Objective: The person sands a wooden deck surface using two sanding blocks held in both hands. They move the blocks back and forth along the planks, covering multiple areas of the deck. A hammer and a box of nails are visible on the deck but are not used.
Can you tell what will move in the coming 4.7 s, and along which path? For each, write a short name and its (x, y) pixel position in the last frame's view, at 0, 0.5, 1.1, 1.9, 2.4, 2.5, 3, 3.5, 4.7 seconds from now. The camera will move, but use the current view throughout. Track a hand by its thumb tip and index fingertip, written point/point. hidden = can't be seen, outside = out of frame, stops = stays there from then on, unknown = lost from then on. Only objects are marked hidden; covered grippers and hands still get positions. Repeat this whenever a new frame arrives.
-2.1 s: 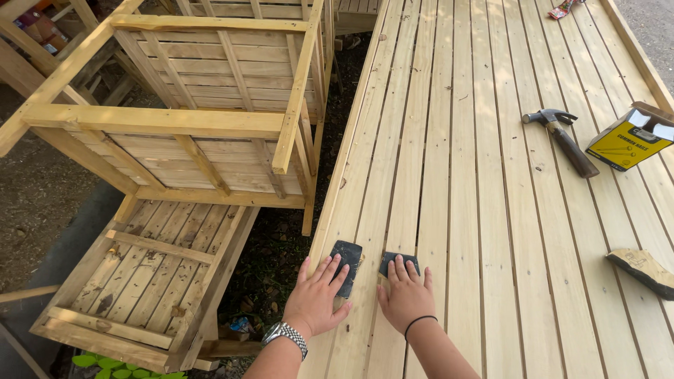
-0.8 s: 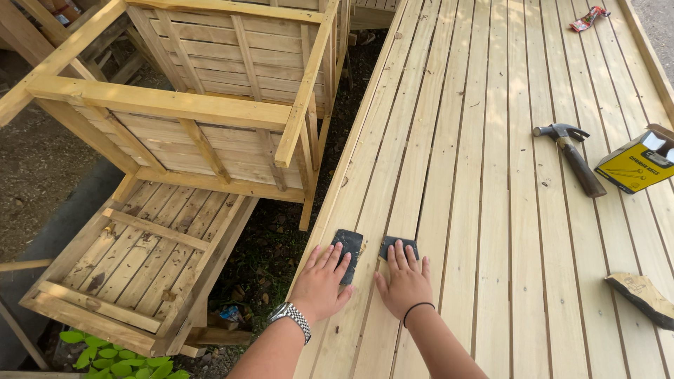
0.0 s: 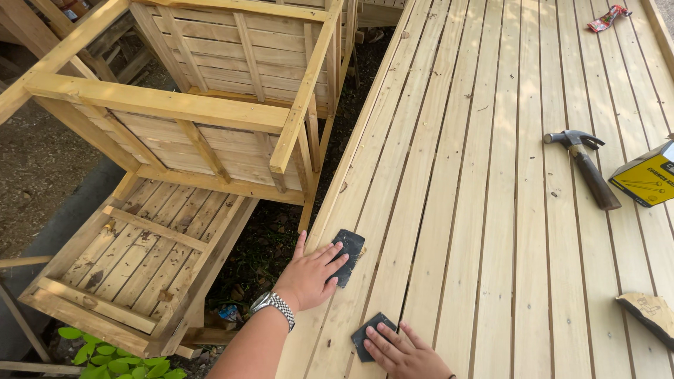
dark sanding block: (344, 257) (339, 253) (338, 251) (341, 266) (344, 273) (343, 274) (339, 264) stops
dark sanding block: (375, 337) (353, 333) (368, 252) (373, 214) (349, 218) (342, 237) (345, 221) (348, 210) (342, 221)
left hand: (337, 280)/(343, 256) (336, 281)/(336, 250) (327, 276)/(328, 261) (325, 287)/(325, 273) (328, 289)/(326, 278) (331, 286)/(328, 276) (333, 292)/(335, 271) (333, 292)/(335, 265) (335, 288)/(335, 261)
right hand: (378, 359)/(370, 326) (357, 357)/(345, 324) (366, 293)/(363, 259) (363, 259)/(364, 224) (352, 252)/(345, 228) (353, 262)/(340, 245) (349, 248)/(341, 226) (349, 236)/(344, 214) (348, 247)/(342, 226)

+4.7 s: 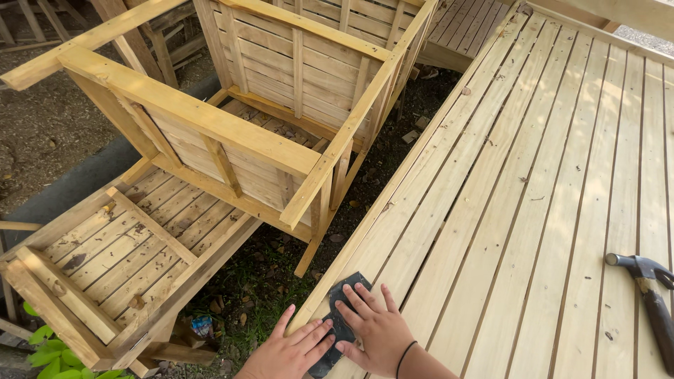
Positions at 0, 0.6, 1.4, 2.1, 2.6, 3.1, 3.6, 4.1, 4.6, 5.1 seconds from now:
dark sanding block: (329, 342) (332, 339) (333, 335) (291, 314) (281, 339) (298, 345) (296, 336) (306, 334) (313, 332) (308, 357)
dark sanding block: (350, 291) (360, 286) (415, 245) (374, 331) (354, 362) (348, 336) (340, 344) (336, 355) (331, 371) (331, 377)
left hand: (321, 367)/(329, 334) (324, 375)/(331, 333) (322, 374)/(329, 331) (283, 316)/(285, 311) (266, 342)/(272, 334) (296, 370)/(303, 334) (291, 367)/(304, 322) (297, 364)/(308, 322) (310, 343)/(313, 329) (319, 339)/(313, 317)
right hand: (348, 327)/(348, 294) (355, 321)/(354, 287) (391, 273)/(401, 248) (345, 372)/(364, 337) outside/(334, 359) (313, 363)/(333, 332) (314, 371)/(328, 336) outside/(324, 348) outside/(319, 362) outside

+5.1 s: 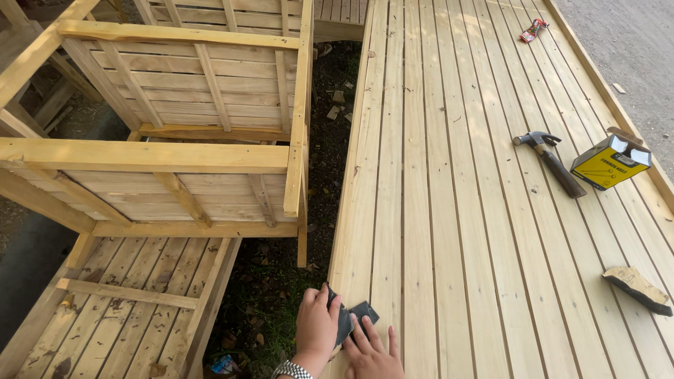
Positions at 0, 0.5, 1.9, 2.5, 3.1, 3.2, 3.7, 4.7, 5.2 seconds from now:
dark sanding block: (337, 314) (332, 314) (330, 311) (330, 312) (331, 308) (334, 278) (332, 289) (327, 329) (326, 350)
dark sanding block: (361, 318) (361, 308) (360, 329) (357, 320) (359, 288) (362, 260) (361, 273) (356, 329) (354, 348)
left hand: (340, 294)/(326, 283) (350, 331)/(319, 290) (339, 313)/(325, 307) (341, 317)/(326, 315) (341, 315)/(326, 313) (342, 293)/(330, 293) (341, 306)/(328, 304) (330, 346)/(319, 344) (324, 363)/(315, 362)
right hand: (354, 350)/(354, 339) (354, 348)/(348, 312) (349, 362)/(342, 322) (347, 349)/(341, 312) (347, 315)/(345, 284) (351, 293)/(350, 265) (355, 309)/(348, 281) (361, 373)/(344, 336) outside/(340, 351)

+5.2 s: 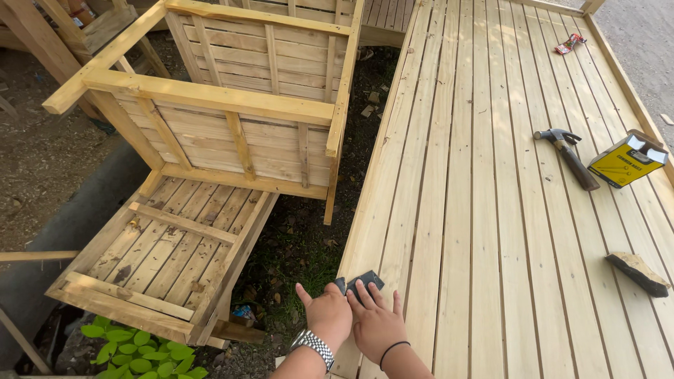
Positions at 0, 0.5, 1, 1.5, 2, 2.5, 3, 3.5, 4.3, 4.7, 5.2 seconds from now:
dark sanding block: (340, 287) (328, 300) (318, 310) (318, 305) (319, 303) (323, 294) (324, 289) (340, 260) (350, 258) (352, 250) (338, 273)
dark sanding block: (365, 286) (354, 299) (344, 315) (345, 300) (344, 304) (354, 283) (353, 288) (363, 270) (370, 250) (368, 239) (367, 242)
left hand: (338, 296)/(329, 297) (330, 315)/(317, 311) (322, 322)/(305, 318) (321, 320)/(307, 317) (324, 318)/(308, 317) (325, 306)/(315, 306) (329, 298)/(316, 297) (348, 269)/(323, 245) (355, 272)/(334, 243) (358, 262)/(335, 238) (335, 274)/(328, 276)
right hand: (362, 320)/(353, 289) (371, 331)/(347, 307) (369, 332)/(340, 324) (369, 319)/(339, 313) (352, 328)/(338, 319) (363, 308)/(349, 296) (358, 308)/(344, 293) (361, 293)/(354, 277) (361, 279)/(356, 262) (366, 269)/(360, 251) (366, 272)/(357, 252)

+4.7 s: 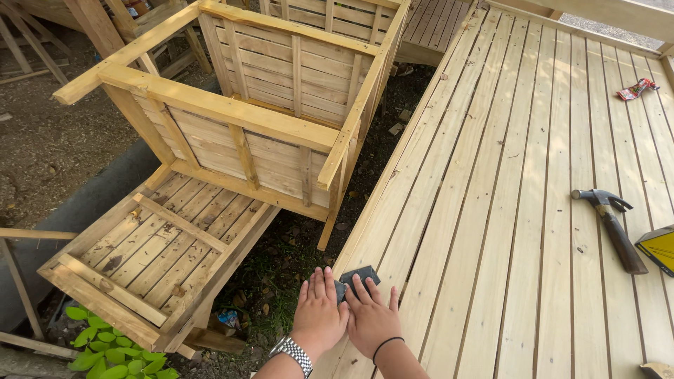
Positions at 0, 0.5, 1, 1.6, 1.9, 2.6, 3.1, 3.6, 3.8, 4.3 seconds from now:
dark sanding block: (338, 293) (320, 313) (318, 320) (317, 328) (305, 366) (340, 293) (344, 279) (352, 262) (365, 235) (373, 220)
dark sanding block: (359, 282) (356, 286) (355, 289) (352, 297) (341, 352) (369, 290) (374, 275) (377, 269) (389, 233) (397, 218)
left hand: (341, 308)/(323, 275) (316, 315)/(311, 313) (312, 320)/(310, 319) (312, 328)/(308, 323) (306, 353)/(297, 341) (338, 286)/(333, 279) (343, 271)/(335, 266) (351, 254)/(344, 252) (363, 232)/(359, 234) (371, 215)/(367, 220)
right hand: (349, 317)/(349, 293) (347, 322)/(344, 295) (345, 327)/(342, 299) (345, 333)/(340, 306) outside/(329, 351) (353, 318)/(354, 293) (362, 302)/(361, 276) (366, 293)/(366, 270) (373, 258)/(377, 239) (380, 240)/(383, 222)

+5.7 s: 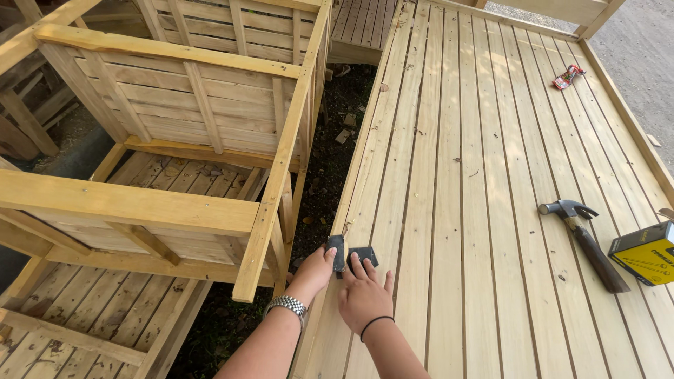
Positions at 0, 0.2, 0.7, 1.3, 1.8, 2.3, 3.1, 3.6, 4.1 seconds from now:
dark sanding block: (335, 253) (324, 289) (324, 294) (330, 373) (337, 363) (327, 339) (325, 323) (332, 300) (341, 280)
dark sanding block: (361, 260) (351, 302) (347, 319) outside outside (354, 376) (350, 372) (356, 347) (360, 336)
left hand: (332, 252)/(330, 254) (324, 278)/(320, 274) (322, 291)/(319, 288) (325, 370)/(315, 353) (335, 360)/(323, 353) (334, 352)/(317, 350) (331, 330)/(314, 327) (337, 306)/(320, 302) (348, 288)/(333, 286)
right hand: (347, 295)/(345, 268) (341, 337)/(337, 304) (336, 359)/(334, 321) outside outside outside/(342, 366) outside/(339, 366) outside/(342, 341) (340, 364)/(350, 329)

